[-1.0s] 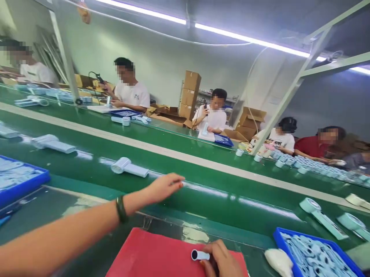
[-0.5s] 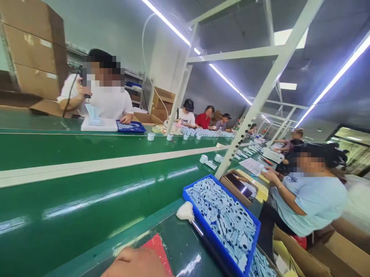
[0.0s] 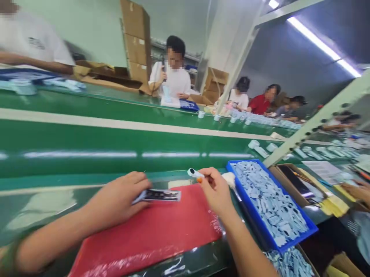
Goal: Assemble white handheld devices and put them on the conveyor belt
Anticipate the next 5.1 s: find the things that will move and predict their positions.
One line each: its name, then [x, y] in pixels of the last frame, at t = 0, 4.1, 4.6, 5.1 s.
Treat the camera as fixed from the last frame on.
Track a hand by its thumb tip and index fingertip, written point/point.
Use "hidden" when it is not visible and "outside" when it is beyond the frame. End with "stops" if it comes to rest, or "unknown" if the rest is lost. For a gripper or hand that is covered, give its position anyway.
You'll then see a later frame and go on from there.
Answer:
white handheld fan body: [151, 195] [191, 145] stops
small white cover with black circle: hidden [192, 186] [188, 202] [194, 204]
right hand: [195, 181]/[193, 178] [193, 185]/[185, 192] [193, 205]/[187, 198] [198, 208]/[199, 206]

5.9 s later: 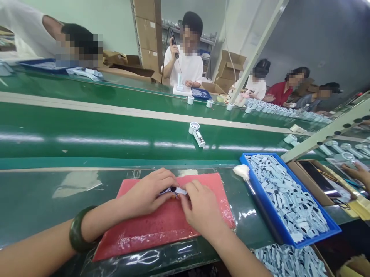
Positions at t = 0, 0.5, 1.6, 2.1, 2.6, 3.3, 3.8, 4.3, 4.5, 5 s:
white handheld fan body: [169, 192] [171, 204] hidden [185, 134] stops
white handheld fan body: hidden hidden hidden hidden hidden outside [24, 130] [115, 141] [165, 187] [175, 203]
small white cover with black circle: [178, 190] [176, 206] hidden hidden hidden hidden hidden hidden hidden hidden
small white cover with black circle: hidden hidden hidden hidden [224, 195] hidden hidden [178, 189] [192, 180] [189, 198]
left hand: [175, 192]/[179, 192] [174, 206]/[177, 204] unknown
right hand: [182, 195]/[182, 196] [178, 213]/[177, 191] [275, 208]/[268, 201] [279, 200]/[276, 200] [231, 198]/[221, 195] unknown

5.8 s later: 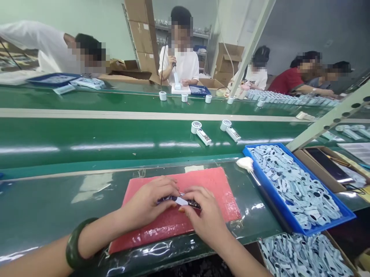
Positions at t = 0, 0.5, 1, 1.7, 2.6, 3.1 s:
white handheld fan body: [171, 200] [174, 195] [174, 196] [173, 214] [174, 210] [178, 203]
small white cover with black circle: [180, 201] [182, 195] [181, 196] [177, 215] [178, 217] [182, 211]
left hand: [176, 200]/[181, 200] [177, 194]/[182, 197] [178, 196]/[182, 198] [175, 213]/[182, 209] [176, 218]/[183, 208] [179, 218]/[183, 209]
right hand: [182, 205]/[182, 200] [185, 197]/[181, 198] [186, 199]/[182, 196] [182, 216]/[177, 204] stops

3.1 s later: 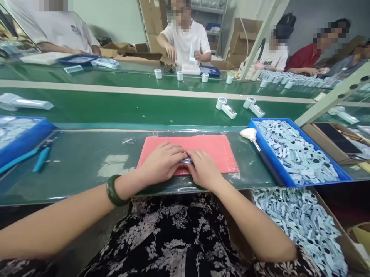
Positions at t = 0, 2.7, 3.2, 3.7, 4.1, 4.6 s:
white handheld fan body: [183, 161] [220, 104] stops
white handheld fan body: [24, 103] hidden hidden hidden [202, 137] [200, 132]
small white cover with black circle: hidden [196, 147] [203, 146] [209, 145] [206, 150] [201, 154]
right hand: [187, 165]/[184, 155] [194, 150]/[194, 145] unknown

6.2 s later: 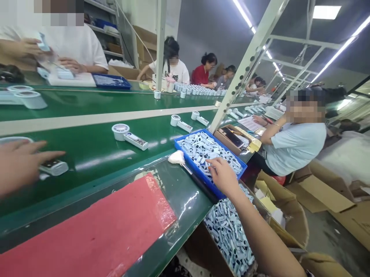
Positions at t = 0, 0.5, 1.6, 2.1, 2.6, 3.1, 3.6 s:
right hand: [210, 166]/[205, 161] [201, 160]/[198, 159] [85, 221]/[72, 219] [84, 223]/[75, 222] [84, 221]/[71, 223] [86, 223]/[72, 224] [88, 221]/[75, 222]

